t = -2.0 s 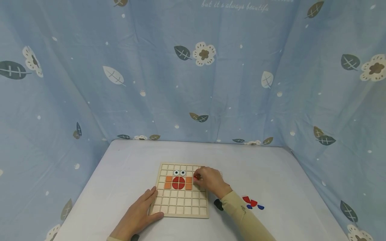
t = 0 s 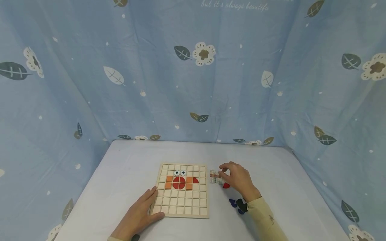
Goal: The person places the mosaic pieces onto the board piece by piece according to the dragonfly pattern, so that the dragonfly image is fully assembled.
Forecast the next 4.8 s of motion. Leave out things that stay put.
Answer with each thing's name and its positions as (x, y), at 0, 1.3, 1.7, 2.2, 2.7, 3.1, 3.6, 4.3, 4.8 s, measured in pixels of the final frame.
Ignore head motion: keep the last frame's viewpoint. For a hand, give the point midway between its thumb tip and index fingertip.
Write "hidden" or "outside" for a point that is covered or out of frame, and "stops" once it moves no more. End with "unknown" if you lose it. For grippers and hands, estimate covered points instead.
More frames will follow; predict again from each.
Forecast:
red quarter-circle mosaic piece: (226, 186) (227, 185) (228, 185) (230, 180) (220, 175) (208, 178) (199, 184) (196, 185) (196, 185)
right hand: (218, 173) (226, 188) (225, 189) (227, 185) (217, 178) (206, 181) (196, 187) (192, 188) (193, 189)

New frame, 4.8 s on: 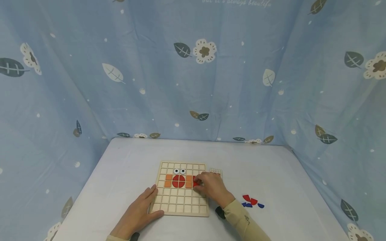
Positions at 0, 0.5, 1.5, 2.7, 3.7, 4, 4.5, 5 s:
right hand: (193, 187) (193, 187) (202, 187) (244, 199) stops

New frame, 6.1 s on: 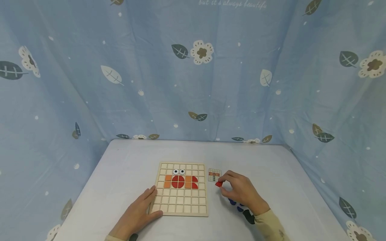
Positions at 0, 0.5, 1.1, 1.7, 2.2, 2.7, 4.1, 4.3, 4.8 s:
red quarter-circle mosaic piece: (219, 183) (196, 182) (176, 180) (167, 174) (162, 176) stops
right hand: (218, 188) (196, 186) (176, 182) (165, 177) (161, 178) (159, 178) (159, 180) (159, 179) (163, 174)

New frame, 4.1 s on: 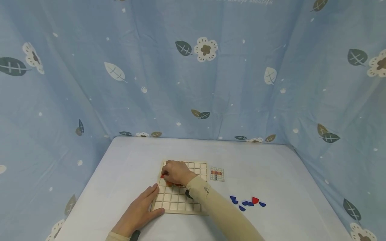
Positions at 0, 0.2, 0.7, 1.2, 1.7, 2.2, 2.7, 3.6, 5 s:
red quarter-circle mosaic piece: (255, 200) (255, 200) (255, 200) (255, 200) (255, 200) (256, 201) (255, 199) (249, 196) (248, 194)
right hand: (161, 178) (161, 177) (166, 172) (190, 177) (228, 190) (257, 202) (254, 204) (250, 198) (248, 200)

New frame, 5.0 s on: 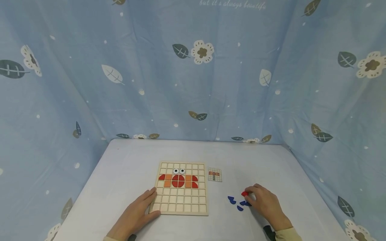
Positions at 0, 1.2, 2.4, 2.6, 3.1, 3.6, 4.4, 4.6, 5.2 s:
red quarter-circle mosaic piece: (245, 193) (224, 187) (178, 176) (173, 175) (163, 175) (161, 182) stops
right hand: (245, 199) (224, 191) (178, 179) (171, 177) (160, 178) (158, 185) stops

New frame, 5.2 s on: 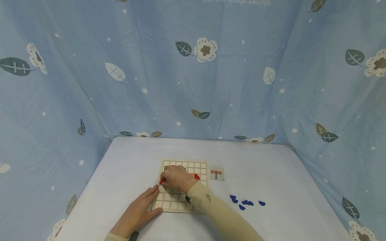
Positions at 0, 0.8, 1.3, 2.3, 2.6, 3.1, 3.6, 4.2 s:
right hand: (160, 185) (161, 185) (166, 181) (221, 192) (231, 198) stops

